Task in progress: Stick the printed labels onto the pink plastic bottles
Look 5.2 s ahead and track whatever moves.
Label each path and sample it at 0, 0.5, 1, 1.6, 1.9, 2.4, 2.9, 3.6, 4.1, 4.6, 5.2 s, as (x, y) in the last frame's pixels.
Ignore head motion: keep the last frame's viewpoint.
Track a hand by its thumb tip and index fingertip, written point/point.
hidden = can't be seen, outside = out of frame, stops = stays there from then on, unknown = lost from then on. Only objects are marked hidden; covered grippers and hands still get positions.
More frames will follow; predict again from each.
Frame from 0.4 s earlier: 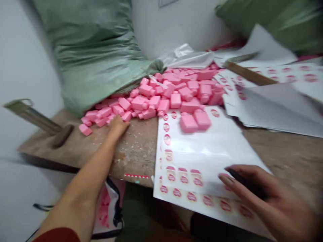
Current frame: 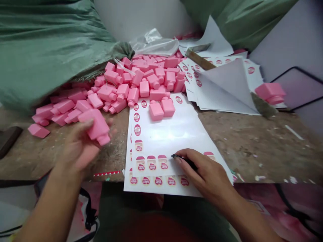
pink plastic bottle: (95, 126) (148, 157) (144, 156) (151, 161) (157, 167) (152, 177) hidden hidden hidden hidden hidden
pink plastic bottle: (119, 106) (119, 106) (119, 106) (119, 106) (119, 106) (119, 106) (119, 106) (120, 109) (145, 151) (143, 149) (141, 149)
black pen-like tool: (186, 161) (179, 160) (179, 159) (182, 158) (183, 157) (186, 155) (186, 158) (176, 162) (173, 162) (169, 161) (169, 160)
pink printed label: (163, 162) (163, 162) (163, 162) (169, 166) (161, 168) (154, 171) hidden hidden hidden hidden hidden
left hand: (101, 120)/(100, 115) (153, 150)/(146, 142) (149, 148)/(146, 142) (147, 145)/(151, 145) (144, 143)/(158, 147) (163, 182)/(150, 154) (73, 175)/(75, 161) (124, 112)/(120, 104) (147, 143)/(146, 139) (141, 141)/(141, 136) (138, 139)/(139, 135)
right hand: (179, 158)/(175, 158) (174, 155)/(173, 158) (173, 156)/(175, 158) (174, 153)/(185, 163) (167, 156)/(179, 165) (171, 152)/(179, 157) (169, 156)/(175, 158) (168, 158)/(170, 162) (167, 159)/(168, 161) (165, 156)/(167, 162) (164, 157)/(167, 161)

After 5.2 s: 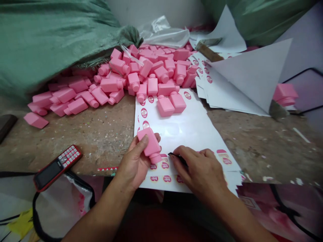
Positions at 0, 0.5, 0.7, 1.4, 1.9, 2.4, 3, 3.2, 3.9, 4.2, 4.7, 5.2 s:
pink plastic bottle: (149, 145) (149, 144) (150, 145) (148, 143) (149, 143) (159, 151) (174, 164) (173, 163) (167, 161) (172, 164) stops
black pen-like tool: (179, 158) (180, 158) (179, 158) (180, 156) (177, 157) hidden hidden hidden (199, 160) (201, 157) (197, 154) (194, 153)
pink printed label: (165, 162) (165, 162) (165, 162) (165, 162) (165, 163) (184, 167) (180, 165) (181, 165) (173, 165) (183, 171) (183, 168) (182, 166)
left hand: (147, 135)/(147, 130) (148, 135)/(147, 130) (147, 135)/(148, 129) (145, 134)/(148, 131) (146, 135)/(149, 131) (159, 137)/(155, 130) (163, 142)/(171, 139) (177, 155)/(170, 142) (166, 146)/(162, 139) (173, 150)/(168, 140) (164, 145)/(167, 140) (164, 145)/(167, 140)
right hand: (174, 154)/(176, 158) (174, 154)/(175, 157) (174, 153)/(175, 158) (174, 152)/(175, 155) (169, 152)/(176, 157) (187, 150)/(196, 159) (183, 150)/(192, 158) (183, 149)/(192, 158) (193, 160)/(179, 157) (182, 159)/(181, 162) (179, 157)/(188, 165) (177, 157)/(184, 163)

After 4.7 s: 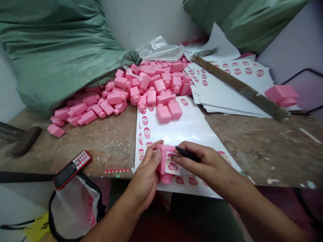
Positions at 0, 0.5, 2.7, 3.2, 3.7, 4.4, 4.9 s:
pink plastic bottle: (168, 163) (167, 163) (116, 174) hidden hidden hidden hidden
pink plastic bottle: (164, 113) (164, 113) (164, 113) (164, 113) (164, 114) (145, 145) (146, 147)
black pen-like tool: (187, 154) (185, 153) hidden (197, 152) (215, 155) (174, 162) (172, 164)
white label sheet: (179, 136) (179, 136) (179, 136) (179, 136) (179, 136) (185, 136) (184, 136)
pink printed label: (173, 163) (172, 162) (118, 174) hidden hidden hidden hidden
left hand: (160, 147)/(164, 143) (160, 147)/(164, 143) (117, 166)/(120, 155) (113, 139)/(115, 131) (164, 113)/(169, 110) (147, 140)/(148, 136) (145, 140)/(147, 136)

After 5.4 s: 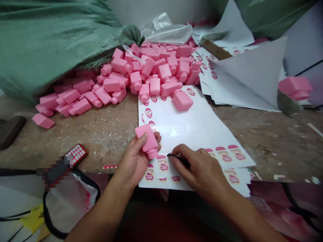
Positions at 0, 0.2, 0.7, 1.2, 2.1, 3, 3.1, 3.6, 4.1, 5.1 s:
pink plastic bottle: (147, 141) (148, 141) (149, 140) (149, 140) (157, 149) (166, 157) (166, 157) (166, 176) (55, 220) hidden
black pen-like tool: (180, 159) (178, 159) (179, 158) (180, 158) hidden hidden hidden (183, 153) (194, 149) (199, 155)
white label sheet: (191, 130) (191, 130) (191, 130) (191, 130) (191, 130) (191, 130) (191, 130) (191, 130) (191, 130) (203, 130)
pink printed label: (163, 163) (163, 163) (163, 163) (163, 163) (177, 162) (173, 158) (173, 158) (171, 177) hidden hidden
left hand: (147, 133)/(150, 129) (148, 134)/(150, 129) (149, 134)/(151, 129) (149, 134)/(151, 130) (161, 139)/(158, 130) (171, 149)/(169, 138) (174, 153)/(170, 138) (186, 190)/(172, 157) (68, 220)/(75, 193) (187, 104)/(180, 90)
right hand: (175, 155)/(175, 157) (172, 154)/(173, 157) (174, 154)/(173, 155) (174, 155)/(173, 156) (183, 148)/(176, 140) (178, 145)/(168, 136) (178, 145)/(169, 136) (166, 152)/(166, 132) (178, 152)/(178, 140) (190, 151)/(181, 152)

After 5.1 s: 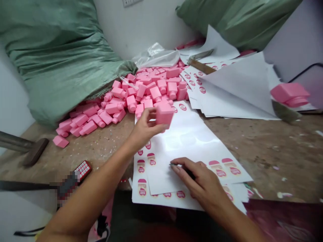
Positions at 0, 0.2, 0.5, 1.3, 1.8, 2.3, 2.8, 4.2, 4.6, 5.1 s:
pink plastic bottle: (164, 115) (136, 134) (140, 139) (142, 139) (144, 139) (154, 161) (157, 164) (153, 168) (161, 174) (162, 171)
black pen-like tool: (185, 169) (182, 165) (165, 156) (165, 154) hidden hidden hidden hidden (185, 163) (178, 161)
white label sheet: (187, 145) (183, 145) (182, 144) (177, 146) stops
pink printed label: (151, 159) (151, 159) (151, 159) (151, 159) (153, 160) (154, 164) (155, 161) hidden (168, 171) (164, 170)
left hand: (166, 124)/(162, 112) (136, 133)/(141, 129) (140, 137)/(141, 131) (138, 136)/(142, 132) (139, 135)/(142, 133) (140, 146)/(154, 148) (152, 156)/(156, 148) (148, 168)/(144, 149) (154, 167)/(155, 153) (151, 159)/(154, 149)
right hand: (175, 166)/(171, 166) (172, 161)/(169, 162) (161, 152)/(160, 154) (160, 153)/(161, 155) (157, 150)/(168, 157) (159, 153)/(170, 160) (160, 151)/(170, 159) unknown

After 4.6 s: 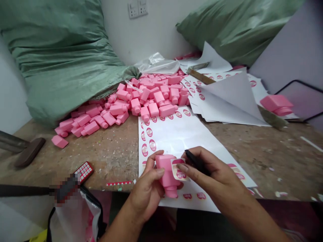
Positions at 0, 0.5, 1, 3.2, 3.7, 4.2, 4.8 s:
pink plastic bottle: (122, 118) (122, 118) (122, 118) (122, 118) (121, 114) (135, 130) (155, 158)
black pen-like tool: (196, 162) (187, 161) (188, 160) (199, 159) (229, 160) (169, 139) (225, 175)
pink printed label: (180, 170) (174, 170) (173, 168) hidden hidden hidden hidden
left hand: (164, 167)/(162, 153) (160, 159)/(161, 150) (162, 159)/(160, 151) (80, 196)/(86, 182) (129, 114)/(126, 110) (140, 127)/(141, 124) (165, 156)/(158, 150)
right hand: (177, 164)/(181, 163) (174, 161)/(175, 144) (174, 159)/(174, 143) (183, 158)/(185, 158) (209, 158)/(211, 161) (163, 137)/(163, 143) (216, 171)/(209, 168)

